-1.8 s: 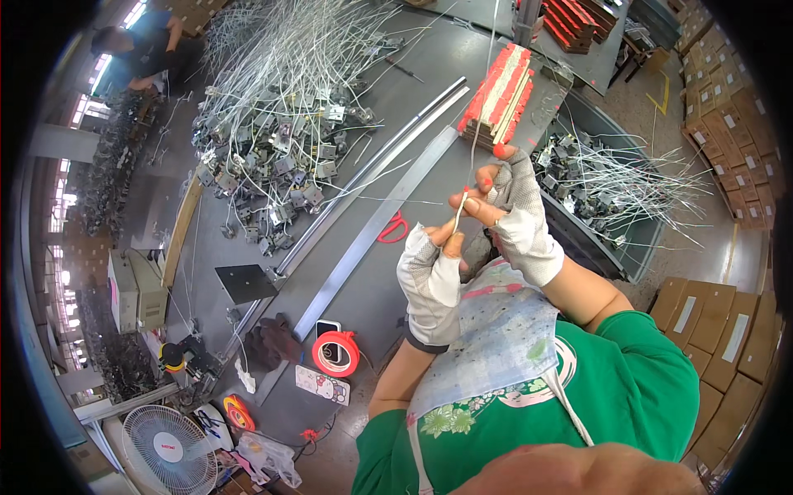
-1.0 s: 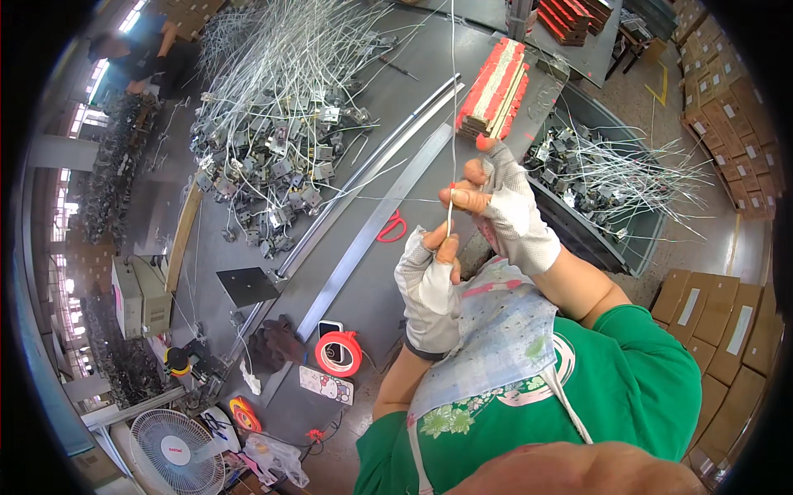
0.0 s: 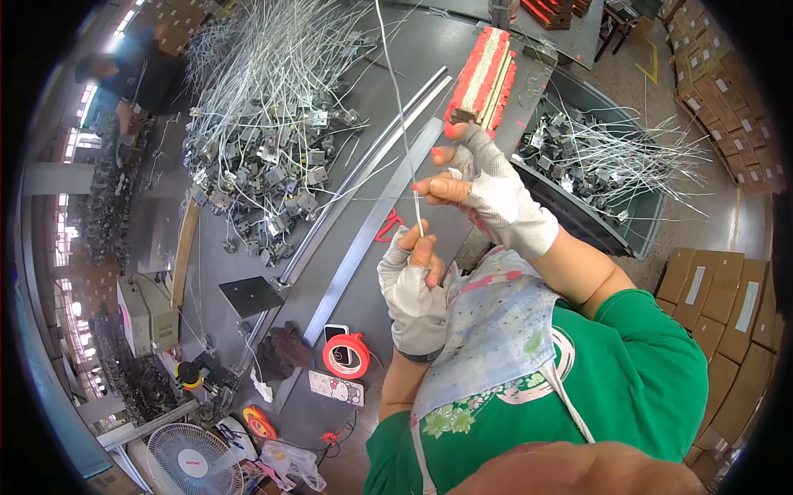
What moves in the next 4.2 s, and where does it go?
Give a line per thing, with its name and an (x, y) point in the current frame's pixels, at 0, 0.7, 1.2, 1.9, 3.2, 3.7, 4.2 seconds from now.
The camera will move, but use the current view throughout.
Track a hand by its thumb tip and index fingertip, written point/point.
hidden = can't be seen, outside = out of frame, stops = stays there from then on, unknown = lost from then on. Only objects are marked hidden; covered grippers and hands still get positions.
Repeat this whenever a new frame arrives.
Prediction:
metal thermostat with long thin tube: (418, 210) (455, 205) (322, 285) (251, 343) (257, 338) stops
metal thermostat with long thin tube: hidden hidden hidden hidden (409, 183) (506, 151) (516, 147)
left hand: (425, 242)/(420, 225) (419, 256)/(413, 245) (299, 314)/(286, 305) (261, 371)/(255, 367) (416, 253)/(408, 238) (492, 178)/(491, 168) (513, 164)/(513, 155)
right hand: (437, 184)/(446, 127) (425, 102)/(419, 59) (347, 258)/(299, 214) (416, 216)/(404, 182) (389, 199)/(382, 186) (523, 100)/(512, 103) (529, 108)/(519, 109)

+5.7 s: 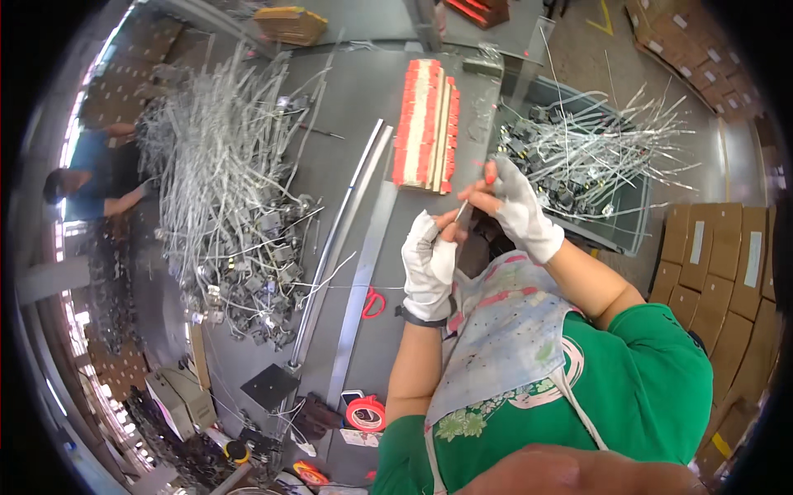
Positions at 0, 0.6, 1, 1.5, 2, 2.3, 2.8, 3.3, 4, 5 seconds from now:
metal thermostat with long thin tube: (463, 210) (611, 148) hidden hidden hidden hidden hidden hidden hidden hidden
metal thermostat with long thin tube: hidden hidden (297, 269) (295, 268) (467, 204) (476, 188) (474, 180) (476, 179) (479, 187) (424, 251)
left hand: (450, 229)/(451, 215) (325, 302)/(300, 297) (317, 288)/(314, 278) (308, 301)/(308, 286) (455, 242)/(455, 233) (470, 213)/(470, 199) (474, 199)/(473, 179) (475, 198)/(475, 180) (479, 197)/(478, 183) (431, 264)/(420, 245)
right hand: (475, 197)/(489, 179) (623, 127)/(619, 129) (584, 155)/(584, 155) (474, 227)/(472, 204) (471, 152)/(464, 154) (473, 135)/(468, 140) (467, 133)/(461, 138) (476, 142)/(471, 144) (485, 172)/(481, 181) (437, 248)/(443, 228)

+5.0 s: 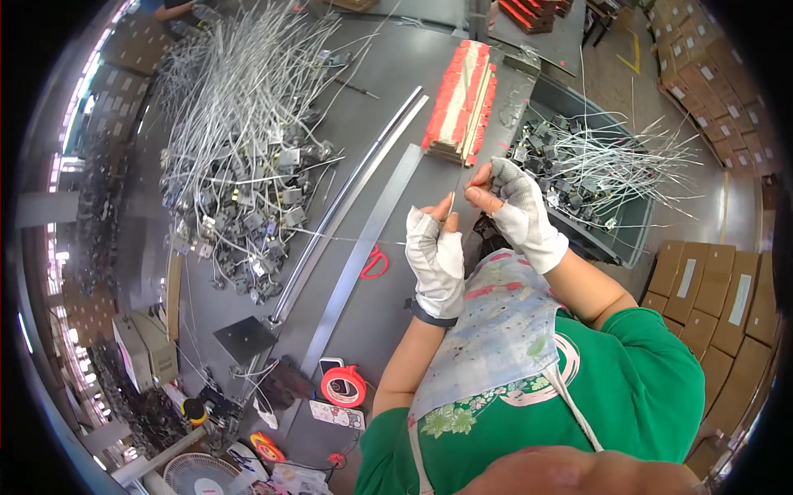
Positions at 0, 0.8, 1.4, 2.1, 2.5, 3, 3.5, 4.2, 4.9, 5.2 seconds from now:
metal thermostat with long thin tube: (454, 202) (422, 248) (610, 139) hidden hidden hidden hidden hidden hidden hidden
metal thermostat with long thin tube: hidden hidden hidden (404, 230) (470, 182) (497, 165) (496, 173) (491, 173) (603, 163) hidden
left hand: (455, 218)/(449, 196) (423, 268)/(416, 249) (286, 207)/(264, 202) (450, 293)/(436, 294) (469, 228)/(454, 202) (490, 186)/(490, 172) (490, 189)/(490, 177) (472, 197)/(478, 182) (345, 166)/(315, 162) (301, 158)/(275, 157)
right hand: (470, 197)/(477, 181) (427, 233)/(443, 202) (622, 133)/(620, 136) (387, 243)/(385, 219) (482, 135)/(471, 138) (512, 124)/(504, 134) (508, 156)/(502, 164) (512, 164)/(516, 118) (625, 148)/(621, 148) (606, 184)/(602, 188)

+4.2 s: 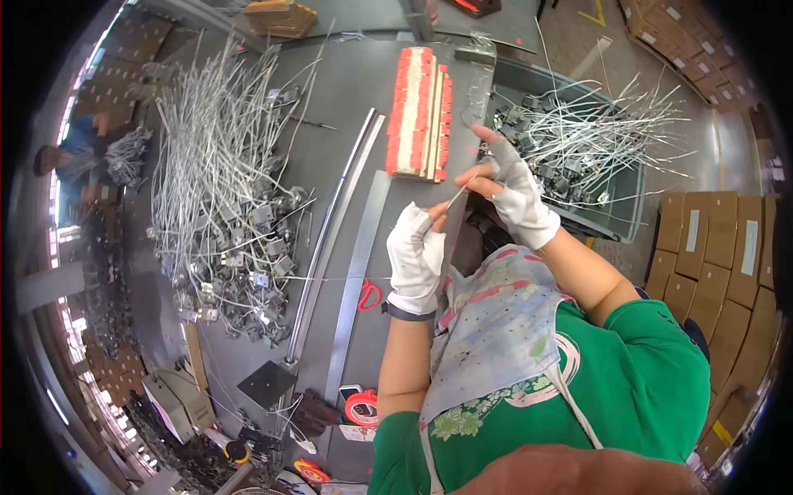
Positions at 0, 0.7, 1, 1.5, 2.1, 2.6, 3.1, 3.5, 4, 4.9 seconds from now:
metal thermostat with long thin tube: (456, 196) (583, 141) hidden hidden hidden hidden hidden hidden hidden hidden
metal thermostat with long thin tube: hidden hidden hidden (379, 256) (427, 214) (463, 177) (469, 175) (469, 172) (471, 170) (429, 234)
left hand: (442, 221)/(445, 206) (315, 209)/(286, 214) (276, 206)/(251, 210) (436, 317)/(417, 301) (440, 244)/(432, 230) (455, 209)/(454, 196) (469, 189)/(467, 171) (470, 188)/(468, 172) (473, 185)/(470, 171) (437, 257)/(428, 239)
right hand: (474, 184)/(472, 128) (604, 121)/(600, 120) (591, 159)/(588, 163) (369, 280)/(369, 257) (433, 181)/(414, 165) (464, 120)/(458, 126) (449, 71)/(449, 82) (459, 82)/(459, 92) (476, 157)/(483, 149) (439, 218)/(454, 166)

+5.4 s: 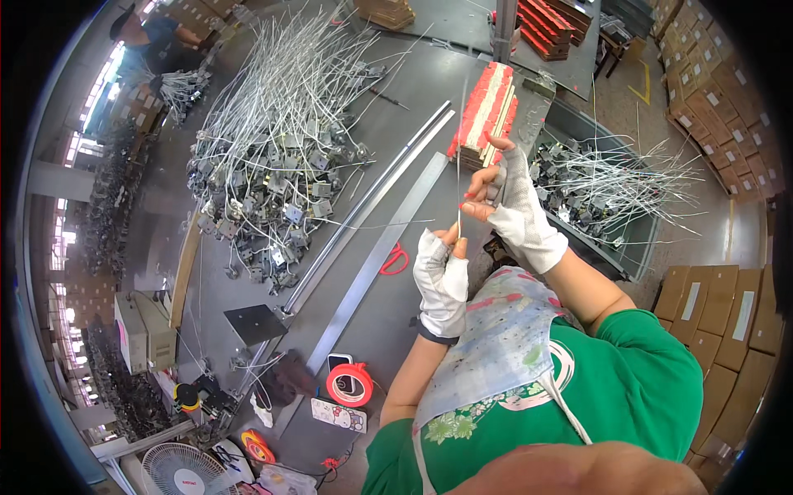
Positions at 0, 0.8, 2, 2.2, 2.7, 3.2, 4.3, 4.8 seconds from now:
metal thermostat with long thin tube: (460, 218) (478, 194) hidden hidden hidden hidden hidden hidden
metal thermostat with long thin tube: hidden hidden (382, 183) (432, 210) (513, 185) (514, 186) (509, 191) (534, 169)
left hand: (465, 243)/(459, 223) (463, 215)/(470, 201) (419, 234)/(411, 225) (445, 284)/(447, 271) (501, 204)/(503, 194) (507, 197)/(509, 185) (499, 212)/(501, 199) (491, 199)/(493, 182)
right hand: (468, 210)/(489, 140) (469, 208)/(521, 146) (452, 203)/(450, 191) (415, 172)/(411, 169) (531, 137)/(522, 135) (542, 160)/(540, 162) (520, 172)/(528, 162) (542, 157)/(548, 145)

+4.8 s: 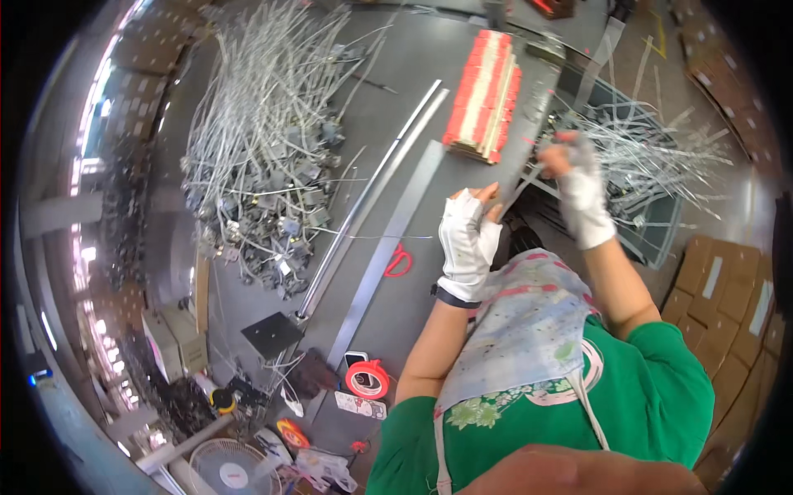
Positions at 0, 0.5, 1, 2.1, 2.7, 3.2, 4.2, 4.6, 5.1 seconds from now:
metal thermostat with long thin tube: hidden (301, 156) (380, 220) (521, 164) (527, 162) (527, 162) (507, 173) (651, 157) hidden
left hand: (492, 206)/(493, 187) (332, 170)/(303, 167) (444, 288)/(410, 254) (512, 183)/(514, 169) (521, 171)/(527, 154) (524, 167)/(530, 152) (497, 185)/(499, 174) (333, 168)/(310, 160) (337, 186)/(323, 177)
right hand: (549, 154)/(557, 135) (635, 146)/(627, 147) (416, 237)/(419, 217) (539, 94)/(532, 95) (542, 153)/(539, 156) (537, 155)/(538, 157) (521, 165)/(535, 144) (662, 142)/(661, 145) (485, 180)/(485, 173)

